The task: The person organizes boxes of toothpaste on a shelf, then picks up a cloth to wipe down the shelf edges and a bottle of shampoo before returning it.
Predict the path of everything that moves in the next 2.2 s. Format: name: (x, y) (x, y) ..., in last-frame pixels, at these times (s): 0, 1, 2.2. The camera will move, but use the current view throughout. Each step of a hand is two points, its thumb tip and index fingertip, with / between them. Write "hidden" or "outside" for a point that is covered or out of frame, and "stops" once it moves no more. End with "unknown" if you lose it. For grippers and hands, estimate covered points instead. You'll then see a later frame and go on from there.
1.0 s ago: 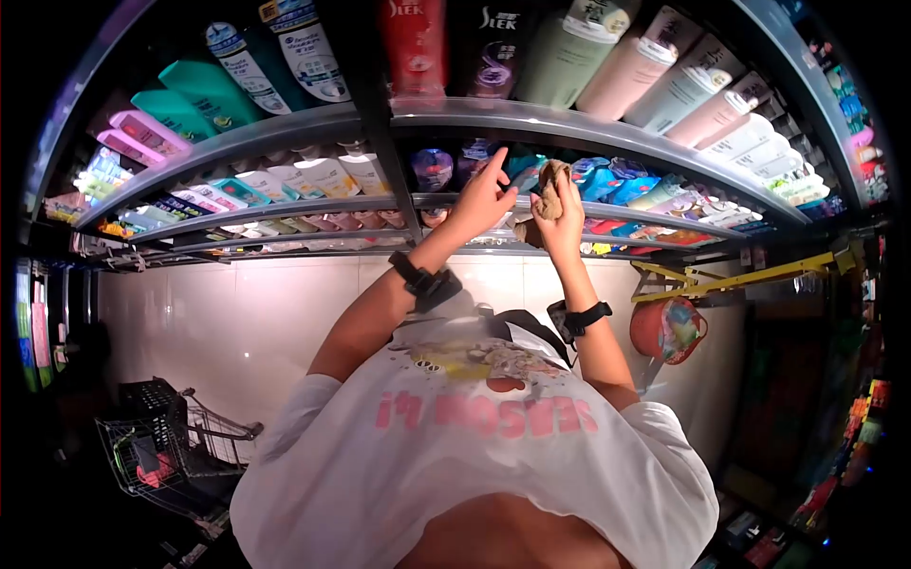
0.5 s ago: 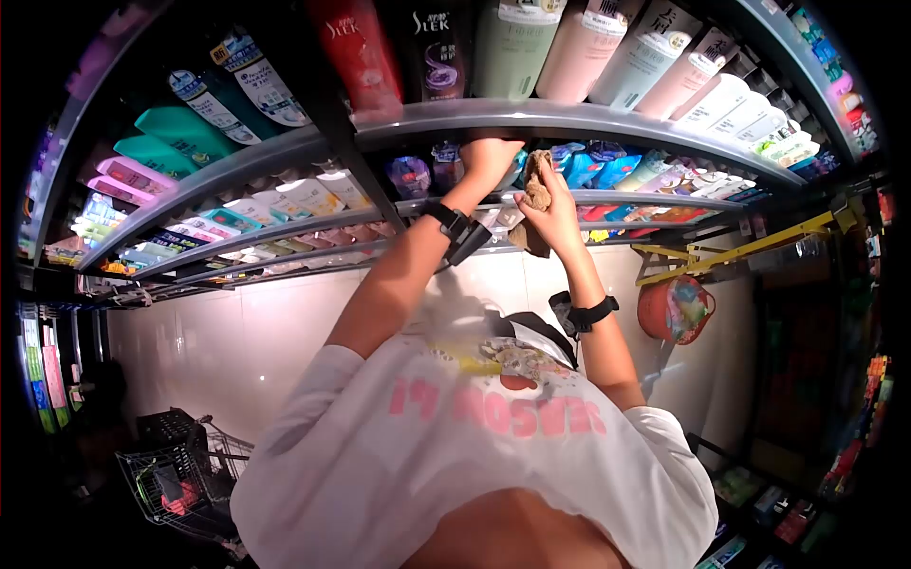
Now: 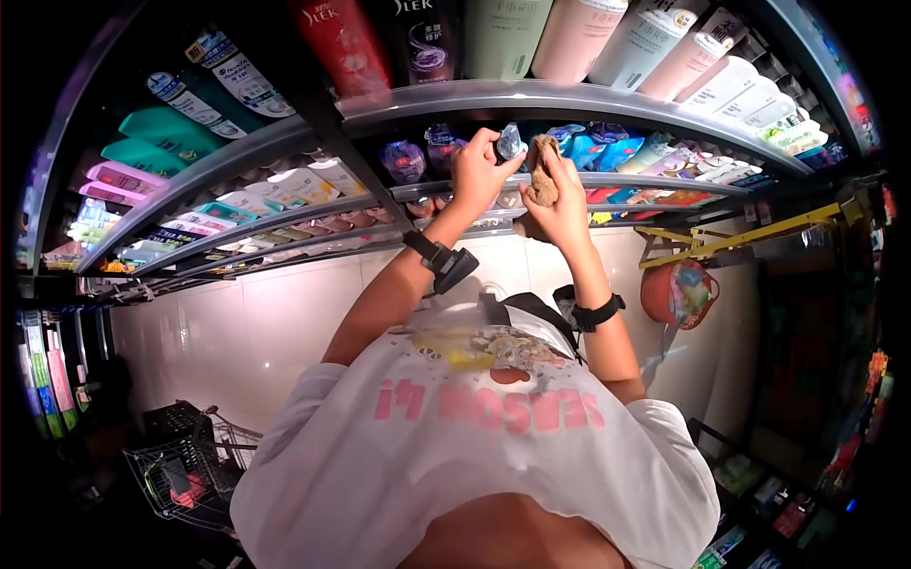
brown cloth: (541, 182) (552, 167) (570, 213)
teal-blue shampoo bottle: (510, 144) (529, 163) (522, 142)
left hand: (518, 152)/(499, 140) (540, 170)/(526, 154) (539, 170)/(519, 146)
right hand: (524, 186)/(543, 140) (549, 188)/(543, 150) (563, 204)/(568, 176)

